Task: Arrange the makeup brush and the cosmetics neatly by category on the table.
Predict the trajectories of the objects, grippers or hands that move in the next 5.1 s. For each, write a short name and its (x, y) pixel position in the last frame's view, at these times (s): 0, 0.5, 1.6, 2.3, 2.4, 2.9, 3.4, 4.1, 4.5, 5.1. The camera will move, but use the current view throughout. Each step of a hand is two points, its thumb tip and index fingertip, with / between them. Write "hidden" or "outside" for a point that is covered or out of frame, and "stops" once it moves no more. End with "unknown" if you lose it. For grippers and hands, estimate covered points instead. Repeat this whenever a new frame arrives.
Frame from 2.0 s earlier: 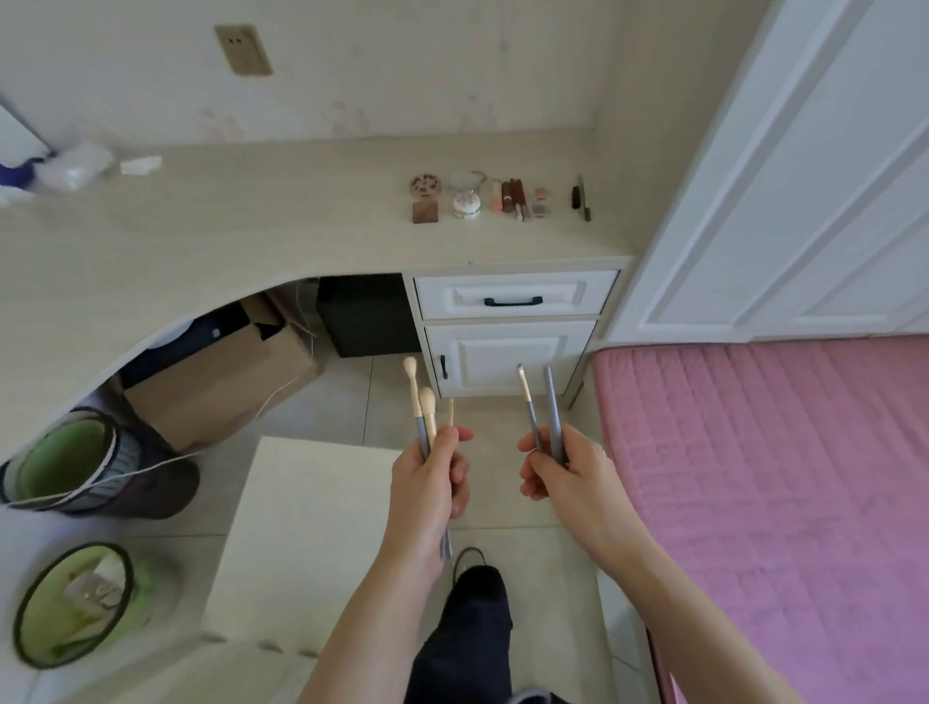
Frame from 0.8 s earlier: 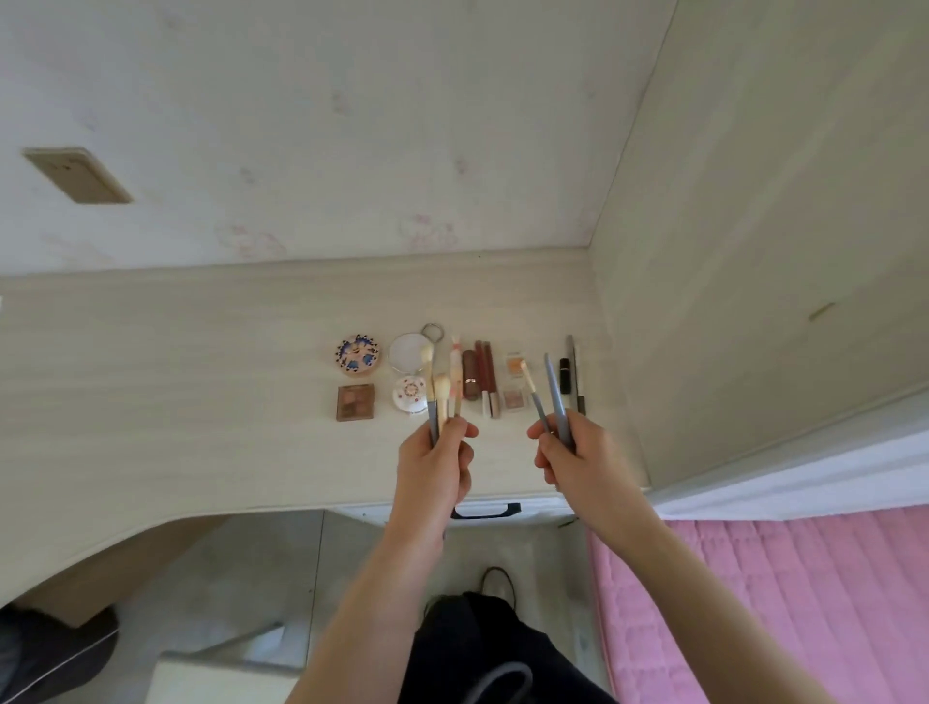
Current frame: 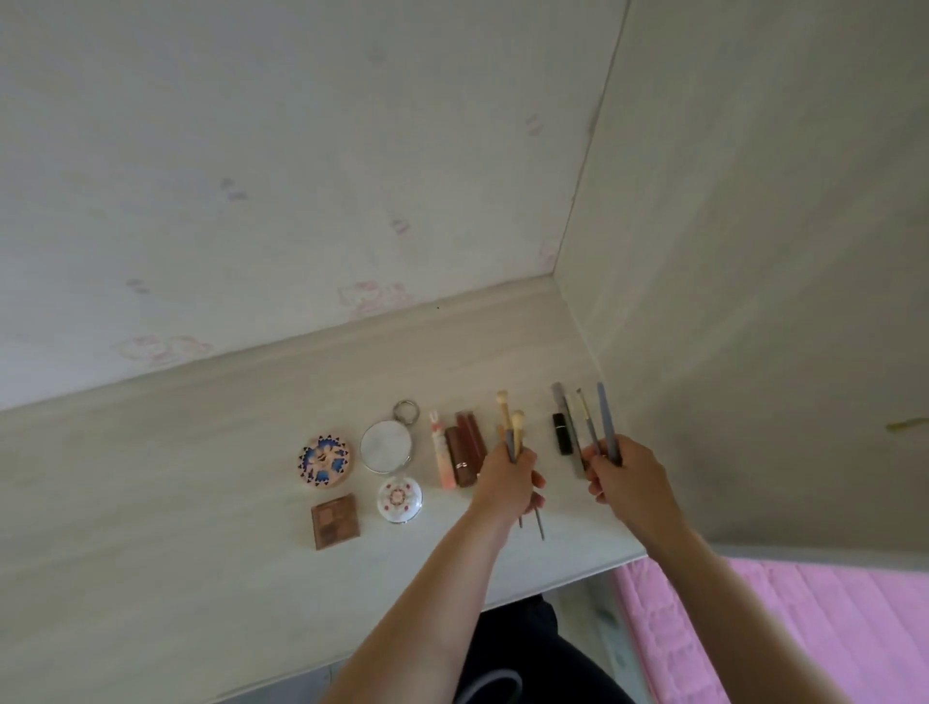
bunch of fluffy makeup brushes: (518, 457) (584, 433) (559, 429) (579, 440) (578, 438) stops
pair of slim gray makeup brushes: (604, 440) (620, 424) (605, 430) (593, 433) (589, 431) (584, 432) stops
left hand: (526, 453)/(534, 458) (588, 424)/(592, 431) (563, 427)/(562, 438) (563, 439)/(569, 439) (571, 441)/(570, 440) (558, 445)/(570, 443) (514, 431)/(518, 425) (330, 490)/(335, 474) (285, 484)/(300, 454) (346, 473)/(364, 426)
right hand: (597, 456)/(585, 460) (620, 435)/(613, 439) (605, 437)/(601, 444) (591, 433)/(596, 432) (583, 433)/(588, 428) (580, 439)/(585, 431) (568, 405)/(569, 396) (407, 460)/(407, 439) (377, 499)/(394, 472) (365, 476)/(405, 439)

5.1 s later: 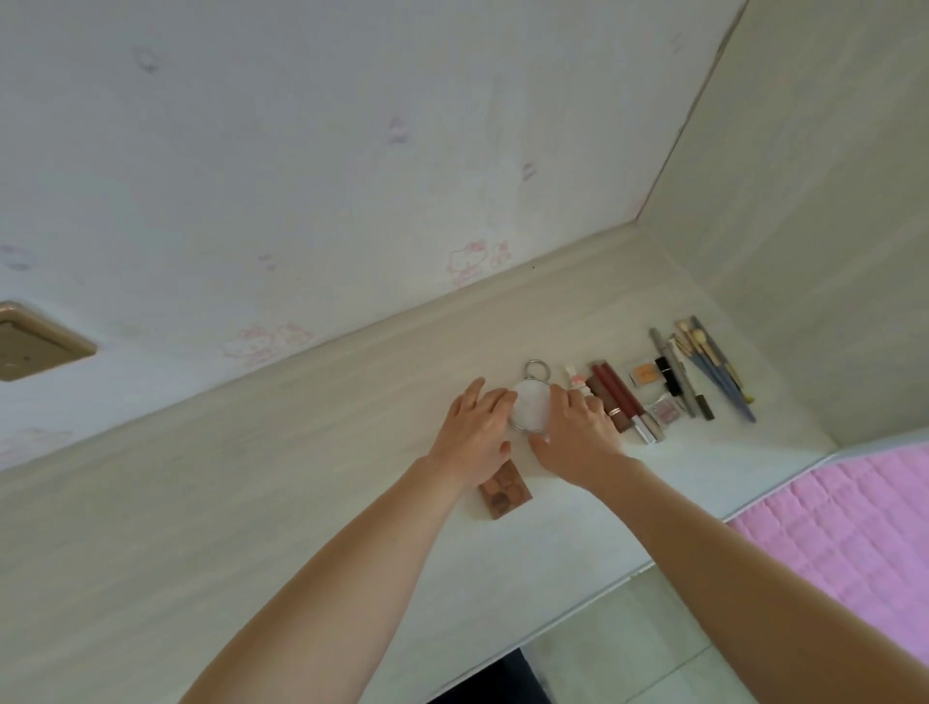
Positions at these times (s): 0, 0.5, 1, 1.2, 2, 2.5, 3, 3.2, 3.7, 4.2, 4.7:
round silver cushion compact with ring: (531, 405) (528, 400) (469, 375) (396, 387) (241, 512) (240, 501) (249, 551) (237, 610) outside (208, 630) (201, 600)
left hand: (506, 437)/(510, 387) (526, 420)/(525, 366) (470, 413)/(450, 331) (388, 416)/(366, 352) (225, 531)/(248, 486) (233, 523)/(243, 474) (242, 584)/(245, 517) (229, 652)/(234, 570) outside/(197, 700) (198, 676)/(191, 613) (188, 643)/(184, 590)
right hand: (532, 434)/(558, 392) (530, 423)/(553, 371) (467, 404)/(478, 345) (390, 404)/(400, 361) (216, 539)/(203, 469) (233, 536)/(205, 475) (244, 599)/(215, 542) (233, 671)/(193, 614) outside (198, 689)/(163, 643) (196, 642)/(157, 592)

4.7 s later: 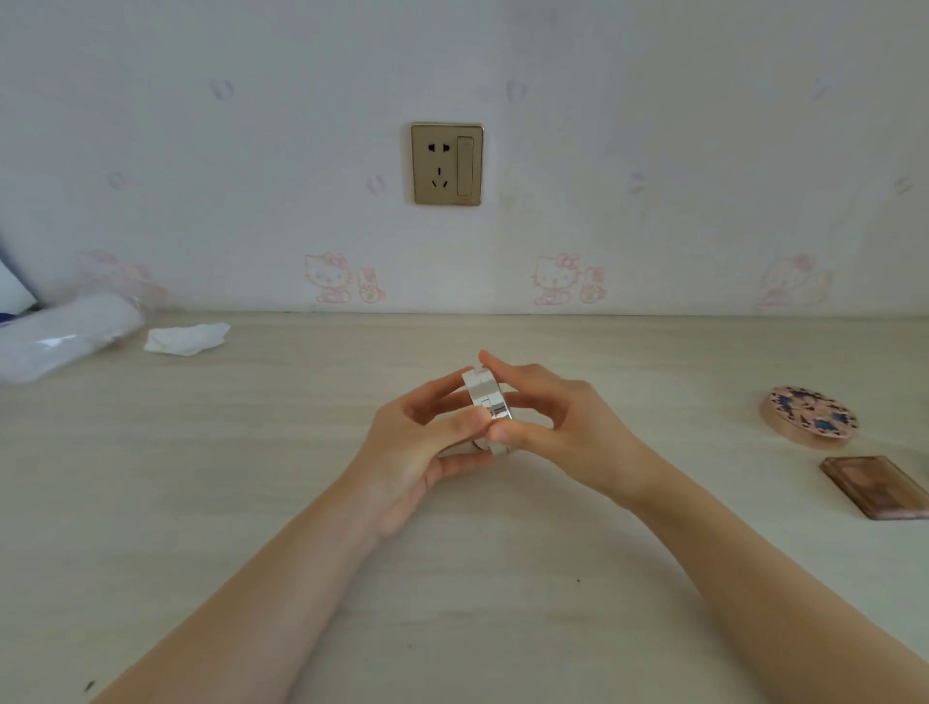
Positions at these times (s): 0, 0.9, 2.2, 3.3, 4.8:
round silver cushion compact with ring: (489, 408) (479, 403) (480, 401) (498, 441) (512, 465)
left hand: (494, 412)/(492, 376) (482, 414)/(472, 359) (467, 410)/(466, 361) (465, 392)/(493, 399) (519, 525)/(507, 468)
right hand: (486, 430)/(478, 355) (488, 422)/(477, 354) (507, 396)/(496, 339) (524, 382)/(492, 374) (541, 389)/(526, 378)

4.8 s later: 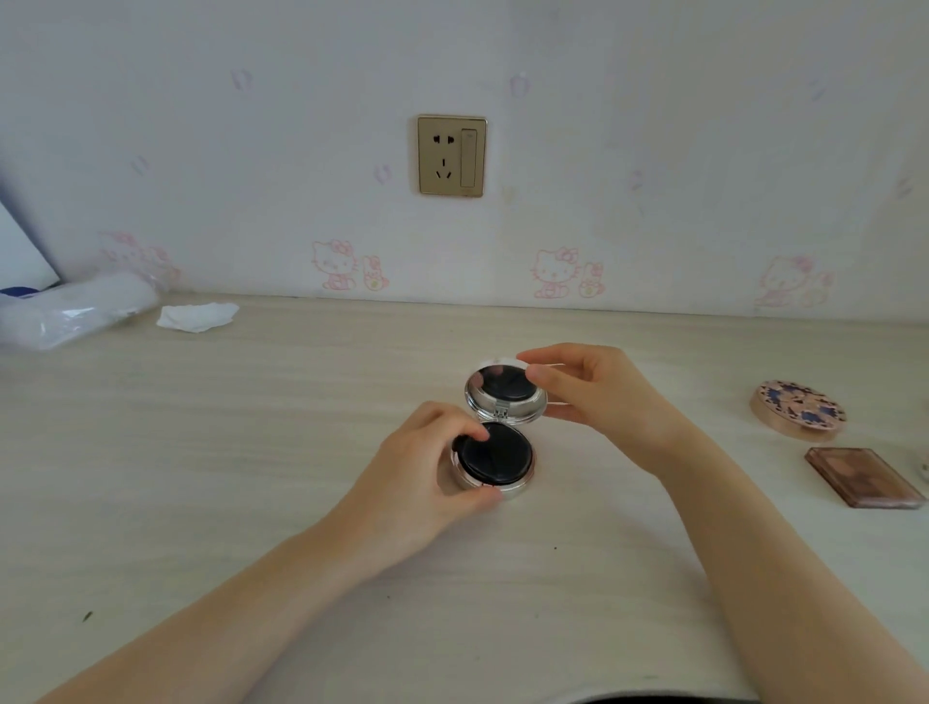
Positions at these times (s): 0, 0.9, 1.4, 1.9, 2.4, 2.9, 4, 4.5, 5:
round silver cushion compact with ring: (496, 435) (496, 378) (480, 351) (479, 350) stops
rose-gold compact with blue patterned lid: (800, 408) (800, 408) (800, 408) (800, 408) (800, 408) hidden (777, 388) (701, 322) (548, 372)
left hand: (501, 495)/(493, 440) (506, 417)/(502, 375) (482, 384)/(479, 347) (482, 380)/(476, 344) (500, 387)/(499, 359) (664, 411)/(659, 386) (801, 417)/(776, 380) (712, 321)/(683, 281) (555, 380)/(526, 329)
right hand: (529, 368)/(516, 358) (515, 316)/(499, 324) (491, 293)/(481, 307) (511, 298)/(497, 310) (586, 344)/(573, 341) (769, 412)/(747, 395) (785, 398)/(787, 384) (722, 305)/(683, 330) (584, 355)/(555, 382)

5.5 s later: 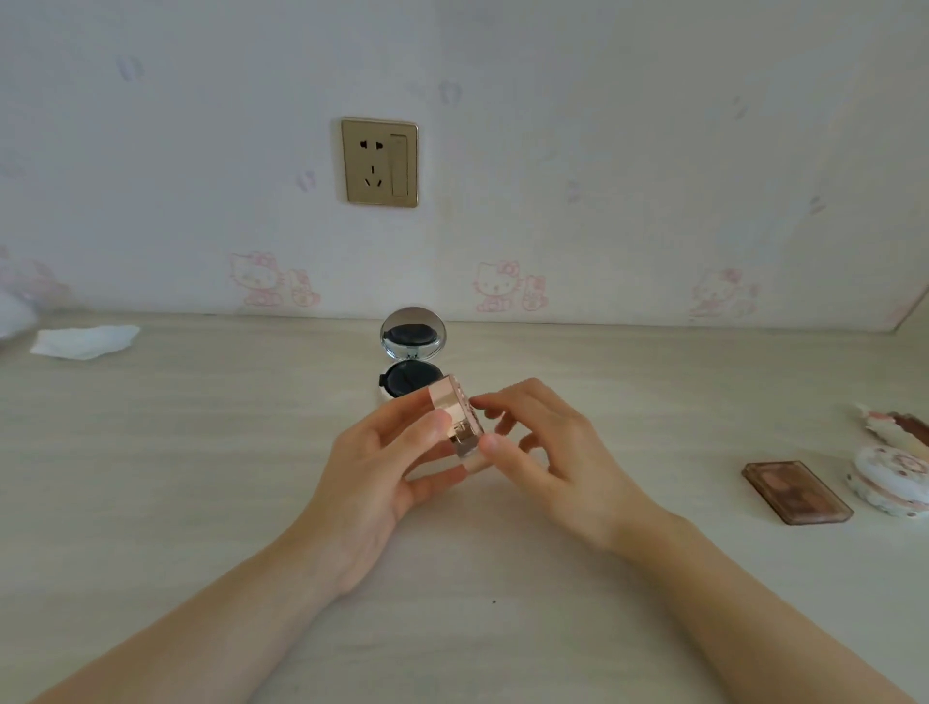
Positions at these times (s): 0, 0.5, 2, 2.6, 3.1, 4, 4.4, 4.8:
rose-gold compact with blue patterned lid: (460, 422) (468, 435) (493, 452) (499, 426) (509, 399) (503, 387) (502, 381) (490, 366)
left hand: (450, 423)/(461, 395) (469, 463)/(464, 398) (501, 516)/(485, 438) (521, 476)/(499, 427) (524, 432)/(496, 394) (519, 417)/(492, 388) (510, 412)/(485, 389) (484, 388)/(470, 368)
right hand: (483, 432)/(468, 400) (471, 468)/(465, 385) (520, 400)/(491, 403) (507, 362)/(491, 388) (523, 341)/(499, 346) (536, 333)/(527, 330) (523, 416)/(509, 393) (509, 398)/(502, 381)

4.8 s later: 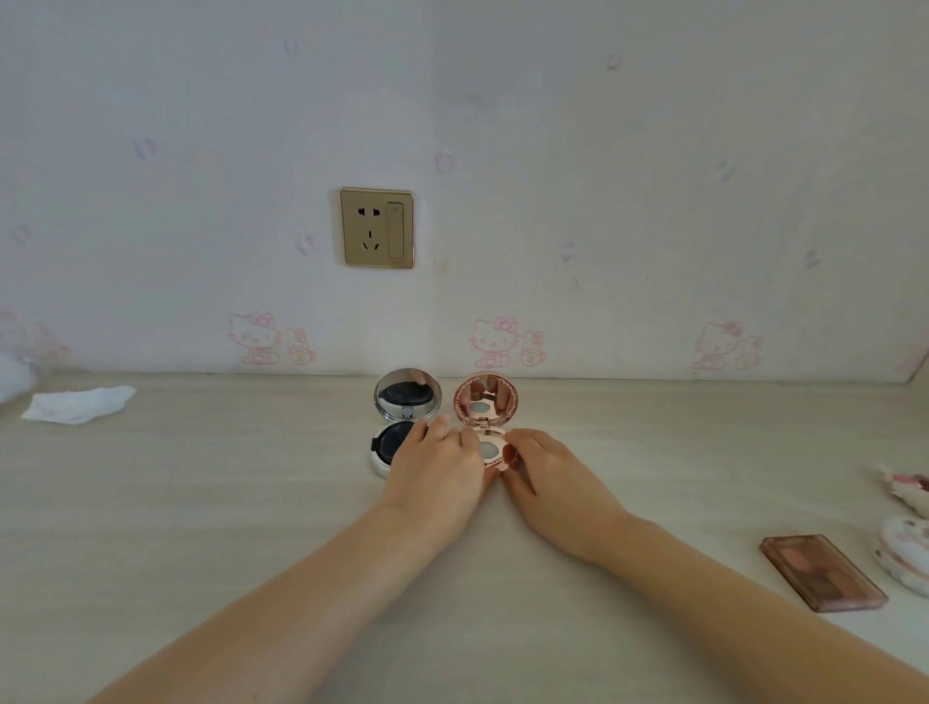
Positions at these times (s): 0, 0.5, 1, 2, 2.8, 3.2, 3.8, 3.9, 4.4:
white floral round compact: (907, 553) (907, 553) (907, 553) (921, 553) (858, 465) (648, 456) (438, 523) (436, 529) (447, 541)
left hand: (480, 452)/(466, 430) (493, 455)/(469, 428) (546, 486)/(529, 448) outside/(875, 500) (902, 487)/(889, 465) (655, 450)/(628, 443) (437, 531)/(439, 493) (430, 548)/(436, 492) (454, 601)/(439, 503)
right hand: (506, 463)/(499, 444) (504, 461)/(495, 436) (590, 498)/(584, 438) outside (909, 488)/(877, 430) (675, 465)/(672, 444) (449, 545)/(447, 494) (447, 553)/(441, 492) (455, 579)/(443, 502)

